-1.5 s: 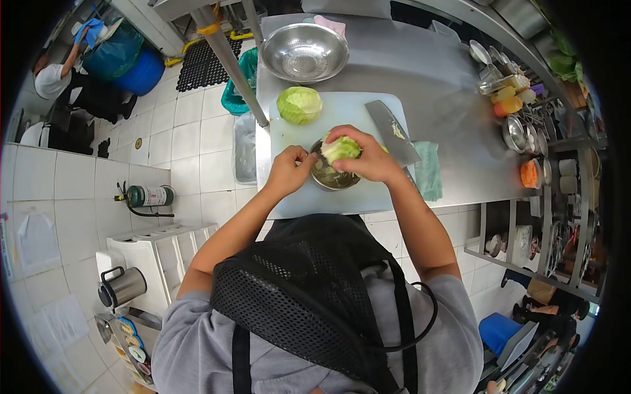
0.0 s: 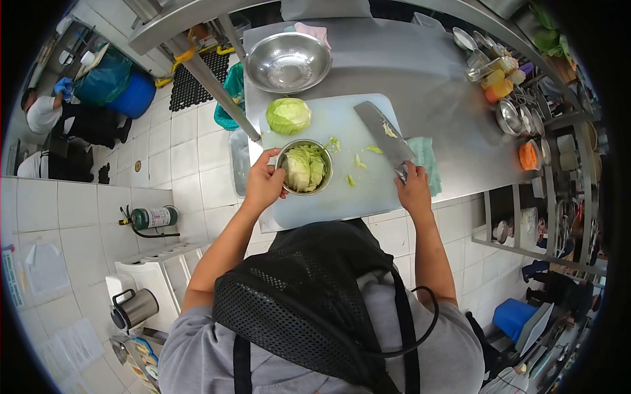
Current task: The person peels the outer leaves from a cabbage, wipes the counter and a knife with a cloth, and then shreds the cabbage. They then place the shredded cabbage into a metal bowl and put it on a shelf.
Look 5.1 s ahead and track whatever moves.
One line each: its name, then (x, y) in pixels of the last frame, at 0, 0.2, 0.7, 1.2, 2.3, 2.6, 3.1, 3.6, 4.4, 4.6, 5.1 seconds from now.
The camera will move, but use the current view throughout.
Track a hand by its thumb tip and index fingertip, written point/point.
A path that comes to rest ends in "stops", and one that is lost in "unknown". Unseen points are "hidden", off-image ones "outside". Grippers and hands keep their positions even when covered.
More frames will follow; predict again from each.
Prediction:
small steel bowl: (304, 167) (297, 160) (303, 157) (305, 156) (324, 154) (324, 154) (324, 154) (286, 159) (357, 116) stops
steel cleaver: (388, 141) (389, 143) (373, 166) (370, 172) (402, 204) (356, 204) (312, 191) (390, 172) (400, 177) (406, 177) (405, 173)
bunch of outer cabbage leaves: (304, 167) (297, 160) (299, 163) (280, 158) (281, 162) (281, 162) (282, 161) (284, 159) (358, 117) stops
small cabbage scraps: (353, 161) (353, 161) (353, 161) (353, 161) (365, 175) (353, 175) hidden hidden hidden hidden hidden
left hand: (280, 166)/(280, 148) (271, 161)/(270, 144) (308, 181)/(306, 161) (298, 186)/(295, 176) (362, 189)/(354, 160) (362, 175)/(349, 150) (287, 137)/(282, 114) (291, 175)/(287, 159) (340, 102)/(336, 87) (288, 98)/(283, 84) (294, 131)/(282, 92)
right hand: (399, 177)/(409, 158) (399, 178)/(404, 159) (389, 200)/(390, 190) (390, 202)/(392, 197) (407, 225)/(403, 231) (363, 222)/(362, 229) (336, 216)/(340, 225) (406, 203)/(410, 204) (401, 213)/(404, 208) (408, 205)/(412, 203) (411, 199)/(416, 201)

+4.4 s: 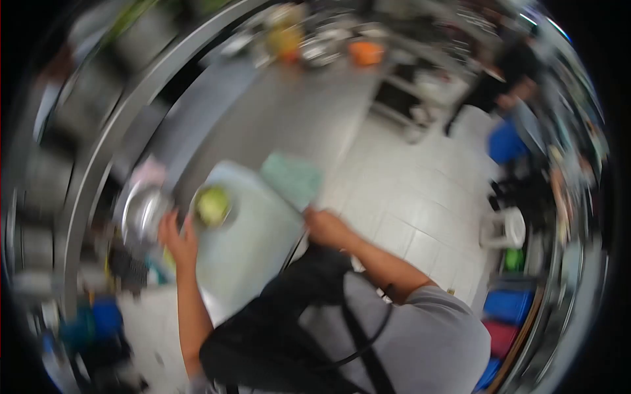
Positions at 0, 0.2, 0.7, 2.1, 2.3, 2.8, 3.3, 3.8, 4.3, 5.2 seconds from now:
steel cleaver: (285, 200) (283, 198) (278, 198) (255, 254) (255, 256) (250, 253) (227, 257) (247, 255) (227, 253) (293, 218)
cabbage head: (170, 256) (170, 256) (179, 250) (227, 278) (229, 276) (229, 274) (228, 273) (232, 272) (235, 271) (184, 265)
cut cabbage portion: hidden hidden hidden hidden hidden hidden hidden hidden (218, 249) (233, 252)
left hand: (189, 215)/(177, 209) (165, 246)/(154, 242) (195, 254)/(163, 241) (235, 281)/(213, 271) (236, 281)/(216, 270) (239, 285)/(216, 270) (238, 283)/(215, 269) (240, 283)/(218, 268) (251, 278)/(230, 261) (231, 253)/(228, 250)
right hand: (309, 222)/(309, 215) (303, 214)/(307, 208) (300, 209)/(306, 205) (287, 259)/(291, 252) (287, 259)/(291, 251) (279, 250)/(284, 242) (251, 256)/(257, 248) (270, 255)/(275, 247) (251, 253)/(257, 247) (316, 225)/(321, 227)

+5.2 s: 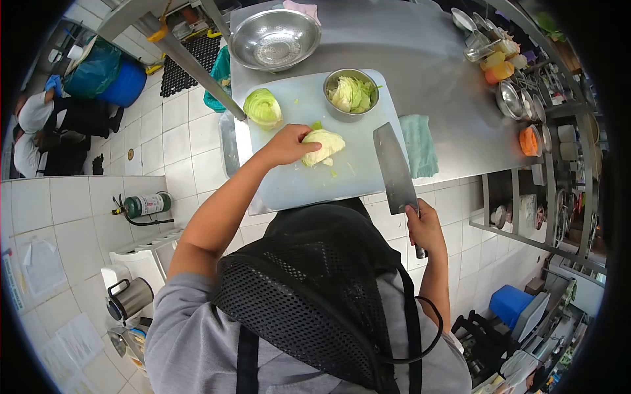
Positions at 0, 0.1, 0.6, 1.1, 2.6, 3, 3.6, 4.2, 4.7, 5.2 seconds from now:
steel cleaver: (397, 179) (395, 180) (395, 182) (395, 180) (394, 182) (358, 184) (358, 178) (354, 174) (348, 172) (333, 162)
cut cabbage portion: (323, 146) (317, 145) (289, 142) (270, 153) (285, 156) (307, 165) (327, 173) stops
left hand: (319, 144)/(317, 139) (315, 142)/(314, 142) (283, 149)/(280, 137) (311, 175)/(322, 143) (286, 172)/(280, 146) (301, 168)/(288, 145) (320, 177)/(324, 159) (320, 176)/(323, 161) (320, 179)/(322, 166) (320, 177)/(320, 169)
right hand: (407, 204)/(406, 210) (404, 205)/(403, 211) (402, 207)/(402, 212) (400, 206)/(400, 209) (405, 209)/(410, 216) (377, 213)/(381, 211) (383, 206)/(389, 206) (376, 198)/(383, 198) (369, 197)/(377, 199) (353, 188)/(362, 187)

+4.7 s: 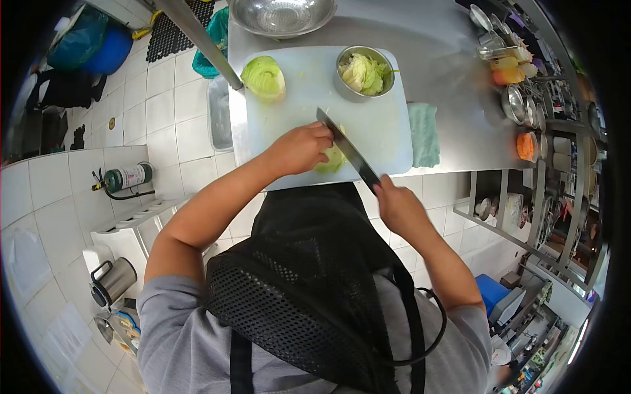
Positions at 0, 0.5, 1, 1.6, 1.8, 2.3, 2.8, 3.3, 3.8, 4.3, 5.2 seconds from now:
steel cleaver: (355, 158) (339, 144) (327, 132) (336, 142) (331, 143) (322, 136) (338, 156) (339, 159) (332, 147) (332, 156) (322, 149)
cut cabbage portion: (330, 156) (330, 155) (331, 153) (330, 159) (332, 151) (332, 145) stops
left hand: (323, 161)/(327, 148) (323, 159)/(324, 150) (323, 157)/(323, 152) (320, 158)/(322, 155) (317, 160)/(319, 158) (315, 160)/(319, 156) (318, 157)/(318, 155) (316, 158)/(316, 156) stops
right hand: (376, 187)/(383, 188) (358, 174)/(366, 174) (350, 161)/(358, 163) (360, 169)/(369, 170) (351, 173)/(360, 174) (342, 165)/(351, 168) (361, 184)/(369, 186) (362, 190)/(371, 191) (354, 175)/(363, 177) (351, 186)/(361, 188) (343, 179)/(353, 181)

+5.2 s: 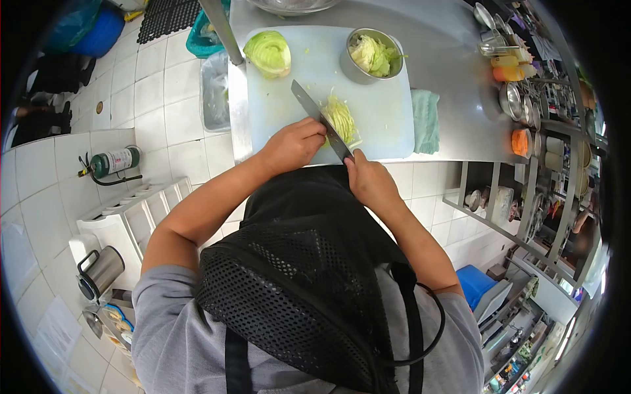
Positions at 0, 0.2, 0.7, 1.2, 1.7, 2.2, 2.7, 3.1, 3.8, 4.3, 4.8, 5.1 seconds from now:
steel cleaver: (327, 128) (335, 132) (323, 126) (339, 147) (362, 139) (350, 158) (347, 152) (385, 130) (448, 153) (452, 153) (443, 155) (439, 154)
cut cabbage portion: (338, 120) (340, 118) (338, 119) (338, 120) (330, 125) (346, 124) (340, 110) (379, 73) (390, 58) (386, 56) (372, 53) (372, 53)
left hand: (321, 141)/(320, 140) (317, 142)/(320, 138) (311, 139)/(318, 135) (313, 138)/(315, 137) (312, 138)/(316, 126) (355, 156)/(366, 116) (358, 126)/(356, 108) (396, 89)/(395, 72) (413, 60)/(405, 45) (400, 72)/(404, 46) (366, 66)/(357, 57) (376, 52)/(374, 34)
right hand: (348, 160)/(357, 163) (358, 162)/(367, 164) (345, 157)/(354, 160) (362, 177)/(371, 180) (372, 165)/(376, 168) (352, 175)/(350, 186) (347, 175)/(344, 181) (387, 145)/(385, 150) (452, 175)/(449, 181) (453, 173)/(450, 179) (444, 174)/(439, 177) (441, 177)/(436, 180)

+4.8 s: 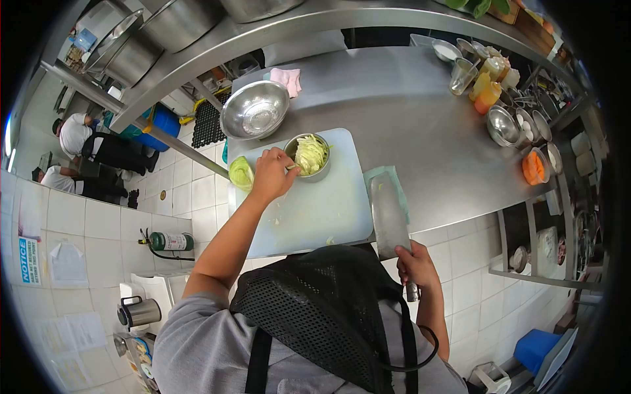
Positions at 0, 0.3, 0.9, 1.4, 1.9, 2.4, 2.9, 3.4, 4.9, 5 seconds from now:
steel cleaver: (392, 226) (385, 227) (382, 227) (361, 218) (327, 242) (251, 238) (228, 239) (324, 258) stops
left hand: (298, 169)/(290, 163) (300, 155)/(297, 140) (308, 180)/(304, 154) (266, 178)/(258, 154) (230, 226)/(229, 213) (224, 240)/(222, 225) (218, 232)/(222, 218) (233, 236)/(230, 216) (235, 247)/(237, 230) (238, 251)/(242, 237)
right hand: (396, 245)/(394, 249) (391, 249)/(390, 254) (387, 247)/(387, 252) (365, 239)/(373, 245) (328, 257)/(327, 264) (259, 248)/(262, 255) (238, 253)/(240, 255) (321, 276)/(321, 281) (324, 279)/(324, 286) (323, 279)/(323, 287)

